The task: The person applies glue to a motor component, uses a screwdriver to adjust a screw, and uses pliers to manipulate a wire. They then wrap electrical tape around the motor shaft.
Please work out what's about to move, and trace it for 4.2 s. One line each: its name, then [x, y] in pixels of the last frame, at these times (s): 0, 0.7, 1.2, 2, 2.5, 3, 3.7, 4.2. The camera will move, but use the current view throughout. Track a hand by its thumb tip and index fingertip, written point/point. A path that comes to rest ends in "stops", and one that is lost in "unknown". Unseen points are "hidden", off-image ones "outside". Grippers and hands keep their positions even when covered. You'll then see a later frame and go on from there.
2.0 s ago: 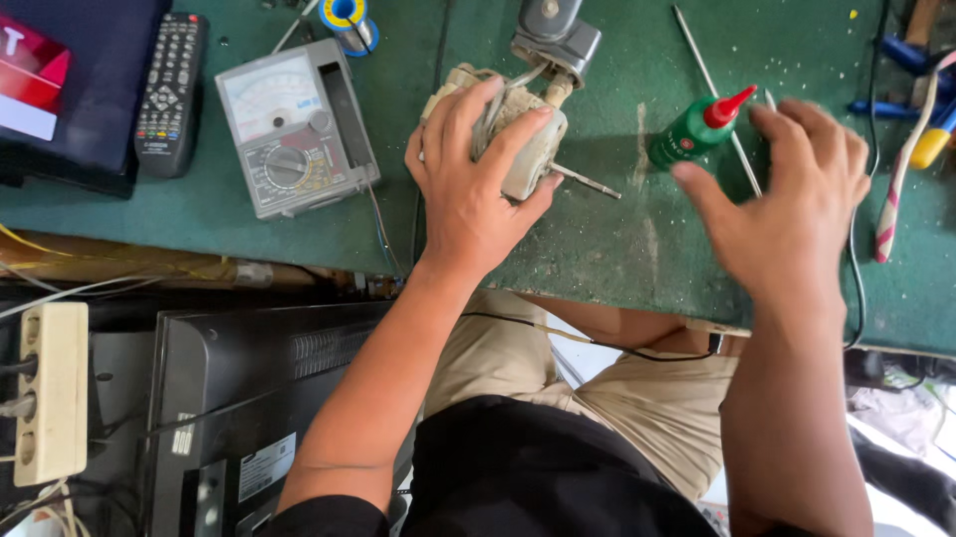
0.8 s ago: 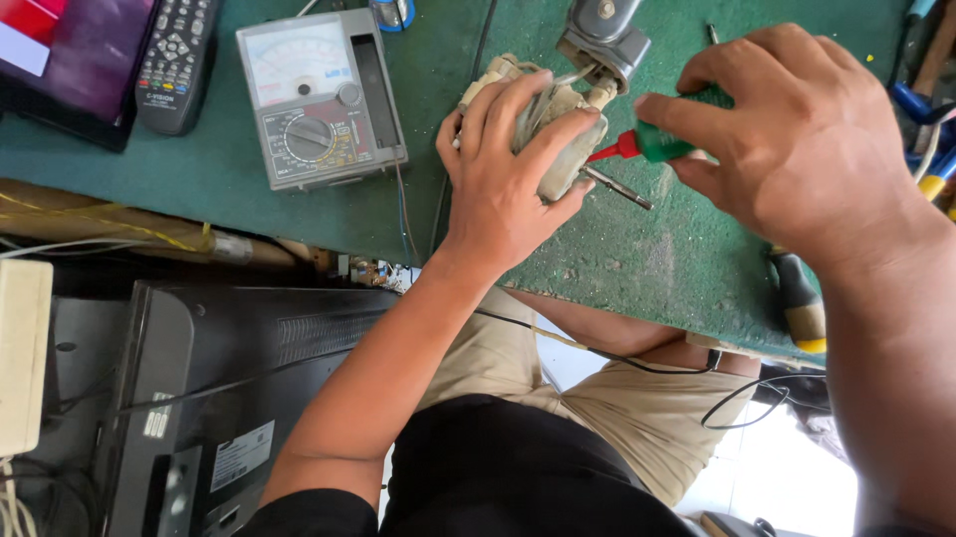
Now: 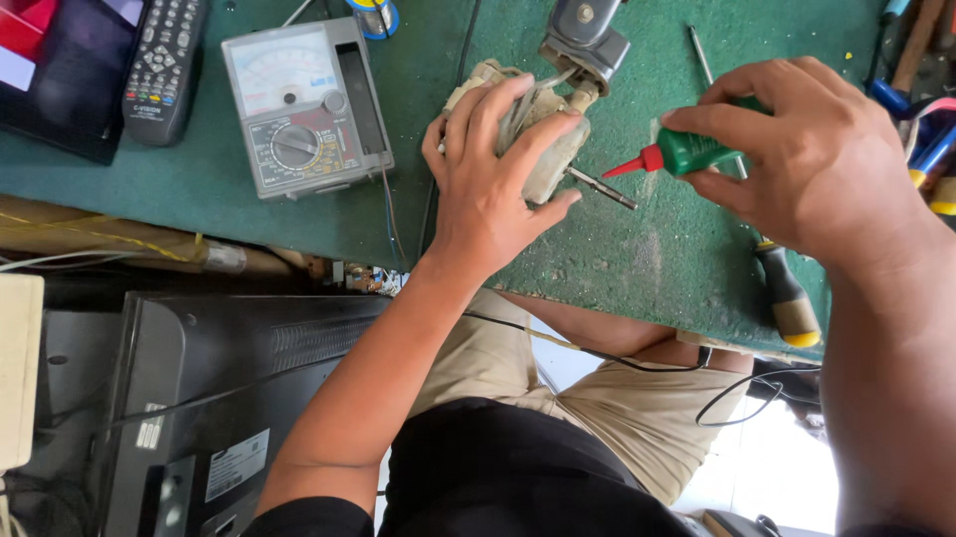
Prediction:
green squeeze bottle with red nozzle: [698, 143] [702, 148] [837, 44] [784, 60] stops
left hand: [574, 189]/[571, 125] [573, 191]/[572, 123] [569, 195]/[535, 91] [564, 189]/[540, 95] [563, 190]/[537, 92] [570, 195]/[545, 101] [568, 188]/[543, 101] [566, 191]/[546, 93]
right hand: [701, 164]/[670, 124] [683, 171]/[679, 120] [810, 48]/[883, 35] [617, 202]/[622, 213] [617, 210]/[631, 203] [629, 193]/[612, 237] [608, 214]/[639, 226] [614, 209]/[615, 240]

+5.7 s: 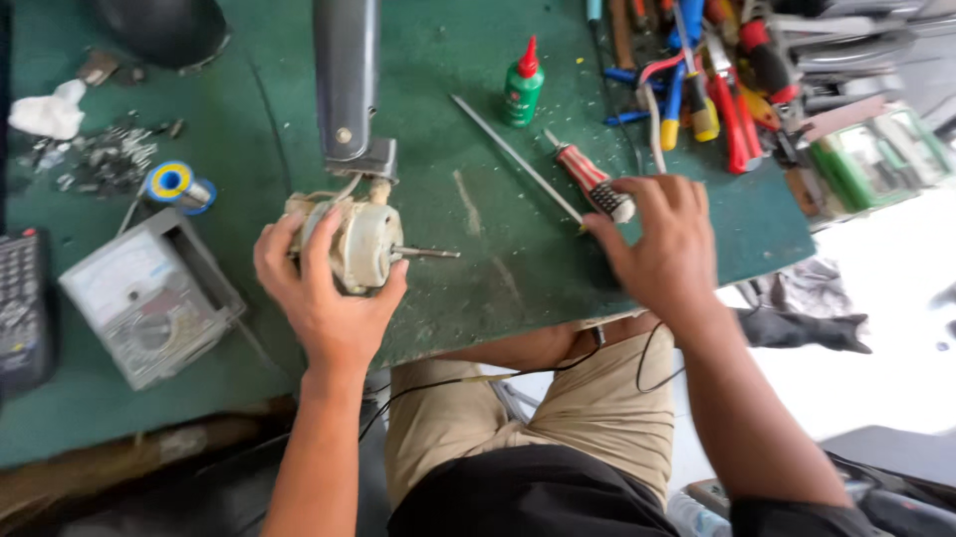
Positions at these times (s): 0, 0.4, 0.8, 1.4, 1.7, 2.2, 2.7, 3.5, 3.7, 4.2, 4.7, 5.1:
short screwdriver with stars-and-stripes handle: [592, 179] [601, 165] [459, 186] [439, 195] [418, 203] [425, 193] [442, 184] [496, 178] [574, 196] [627, 193] [628, 213] [619, 213]
left hand: [403, 254]/[336, 215] [395, 266]/[339, 224] [401, 264]/[336, 215] [396, 260]/[331, 217] [403, 261]/[336, 218] [401, 260]/[340, 220] [403, 264]/[336, 219] [406, 265]/[337, 215] [405, 264]/[334, 216] [409, 257]/[345, 221] [415, 269]/[346, 234] [409, 275]/[346, 236]
right hand: [583, 224]/[614, 188] [615, 171]/[614, 158] [449, 202]/[438, 174] [451, 209]/[422, 195] [413, 209]/[398, 206] [413, 207]/[401, 203] [426, 202]/[414, 188] [476, 199]/[459, 164] [552, 202]/[561, 182] [632, 201]/[631, 186] [635, 214]/[645, 195] [659, 29]/[660, 35]

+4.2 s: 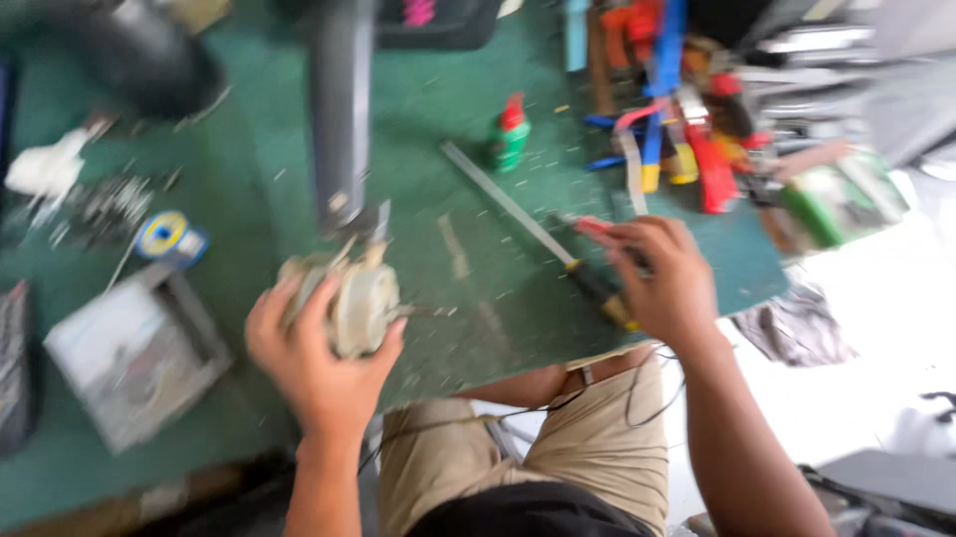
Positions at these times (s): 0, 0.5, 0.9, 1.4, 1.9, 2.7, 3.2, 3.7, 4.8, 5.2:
short screwdriver with stars-and-stripes handle: [609, 239] [610, 260] [603, 259] stops
pliers with orange and gray handles: hidden [622, 27] [622, 27] [626, 21] [628, 17] [647, 255] [487, 355] [461, 351] [467, 327] [470, 314]
left hand: [396, 313]/[332, 281] [402, 323]/[333, 293] [397, 328]/[334, 293] [399, 325]/[340, 287] [399, 323]/[334, 286] [393, 324]/[326, 288] [403, 333]/[330, 294] [371, 318]/[355, 305] [389, 314]/[369, 304] [397, 313]/[370, 306]
right hand: [613, 250]/[612, 235] [616, 266]/[625, 246] [632, 87]/[634, 91] [607, 14]/[611, 20] outside [693, 212]/[649, 189] [539, 336]/[509, 354] [524, 342]/[500, 370] [520, 331]/[517, 306] [528, 325]/[532, 307]

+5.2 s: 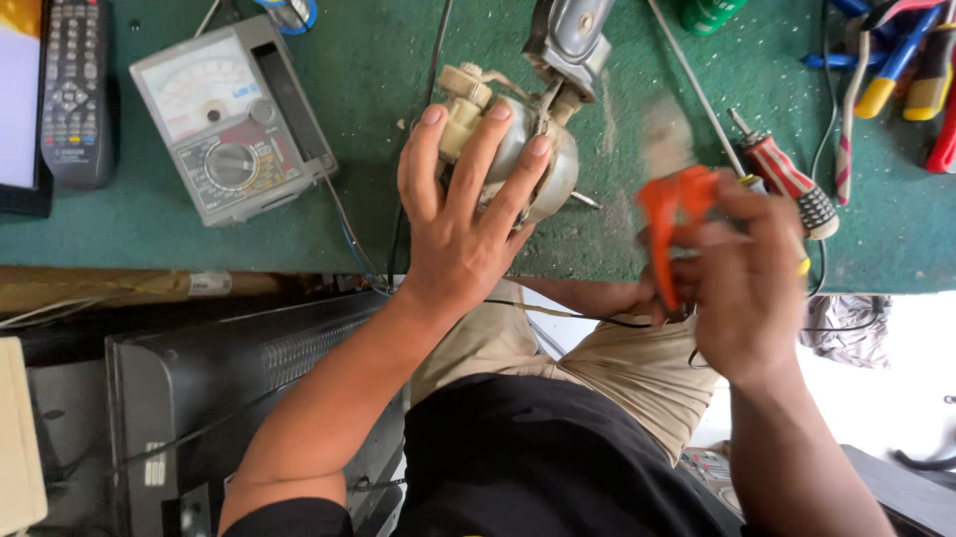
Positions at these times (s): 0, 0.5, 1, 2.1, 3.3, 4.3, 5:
beige fan motor with metal shaft: [511, 152] [513, 151] [477, 140] [472, 140] [471, 139] [498, 165] [505, 157]
pliers with orange and gray handles: [678, 195] [653, 215] [681, 175] [631, 141] [631, 141] [734, 297] [625, 246]
left hand: [550, 170]/[545, 148] [535, 172]/[543, 148] [543, 196]/[475, 118] [539, 186]/[464, 111] [539, 189]/[461, 113] [543, 207]/[516, 160] [566, 210]/[510, 145]
right hand: [709, 232]/[723, 211] [692, 239]/[683, 207] [681, 206]/[687, 158] [555, 170]/[581, 168] [588, 188]/[634, 67] [725, 358]/[691, 334] [631, 258]/[586, 299]

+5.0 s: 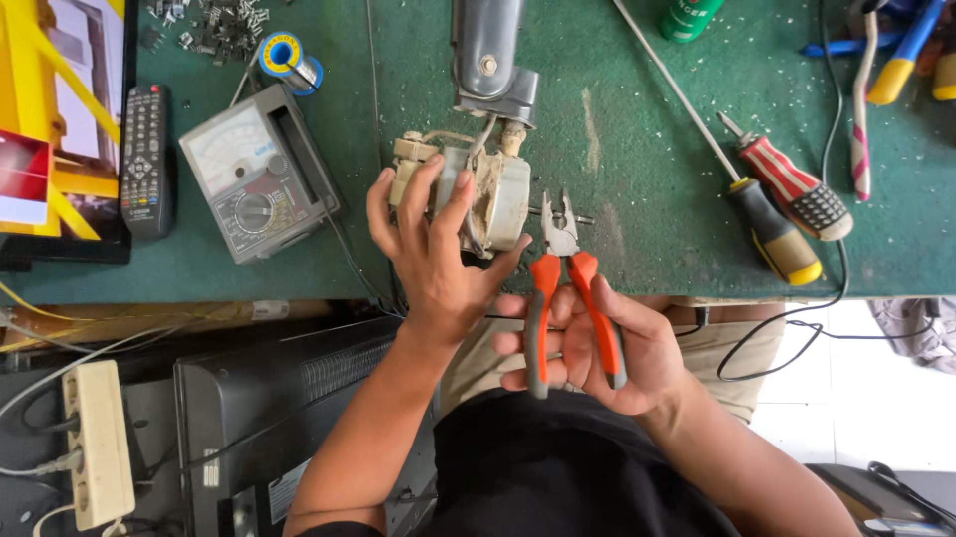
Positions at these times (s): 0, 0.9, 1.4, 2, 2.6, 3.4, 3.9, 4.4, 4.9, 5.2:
pliers with orange and gray handles: [565, 273] [554, 261] [608, 250] [646, 221] [593, 326] [721, 262] [879, 182] [861, 154] [843, 127] [843, 127]
left hand: [528, 238]/[468, 184] [528, 254]/[466, 184] [508, 215]/[464, 180] [510, 226]/[431, 173] [462, 242]/[554, 215] [158, 73]/[129, 52] [156, 77]/[133, 67] [439, 233]/[404, 188] [519, 238]/[425, 170] [520, 233]/[431, 174]
right hand: [599, 279]/[554, 322] [556, 279]/[516, 291] [634, 281]/[595, 327] [668, 236]/[640, 274] [603, 381]/[537, 392] [730, 333]/[675, 351] [831, 222]/[862, 270] unknown

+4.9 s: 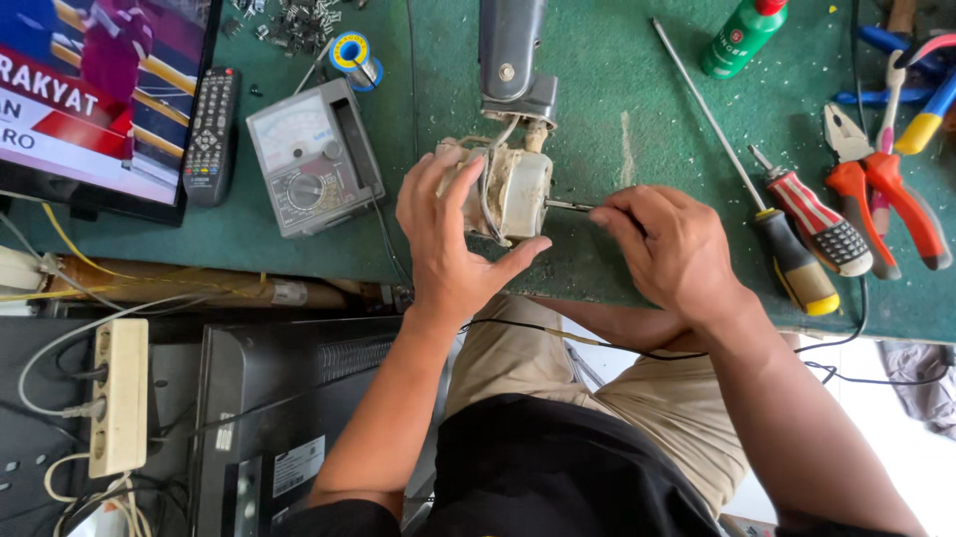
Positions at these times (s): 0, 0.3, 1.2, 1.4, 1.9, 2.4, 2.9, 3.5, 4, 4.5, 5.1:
green squeeze bottle with red nozzle: [744, 34] [744, 34] [744, 34] [744, 34] [744, 34] [764, 9] outside outside outside outside hidden
beige fan motor with metal shaft: [493, 189] [496, 190] [497, 193] [499, 194] [500, 195] [514, 196] [496, 208] [494, 205] [492, 201] [508, 201] [513, 203]
short screwdriver with stars-and-stripes handle: [816, 218] [816, 218] [816, 218] [816, 218] [816, 218] [816, 218] [816, 218] [816, 218] [802, 203] [788, 198] [630, 214]
left hand: [550, 238]/[475, 165] [551, 234]/[479, 169] [560, 237]/[497, 174] [560, 238]/[501, 176] [566, 234]/[497, 168] [571, 237]/[502, 174] [551, 233]/[477, 185] [556, 234]/[484, 185] [547, 237]/[480, 190] [538, 235]/[482, 190] [550, 240]/[495, 196]
right hand: [599, 215]/[606, 217] [602, 202]/[616, 233] [924, 186]/[954, 179] [903, 195]/[935, 183] [831, 217]/[882, 187] [721, 46]/outside outside [912, 104]/[952, 141] [796, 221]/[826, 194] [766, 219]/[785, 176] [635, 226]/[602, 202]

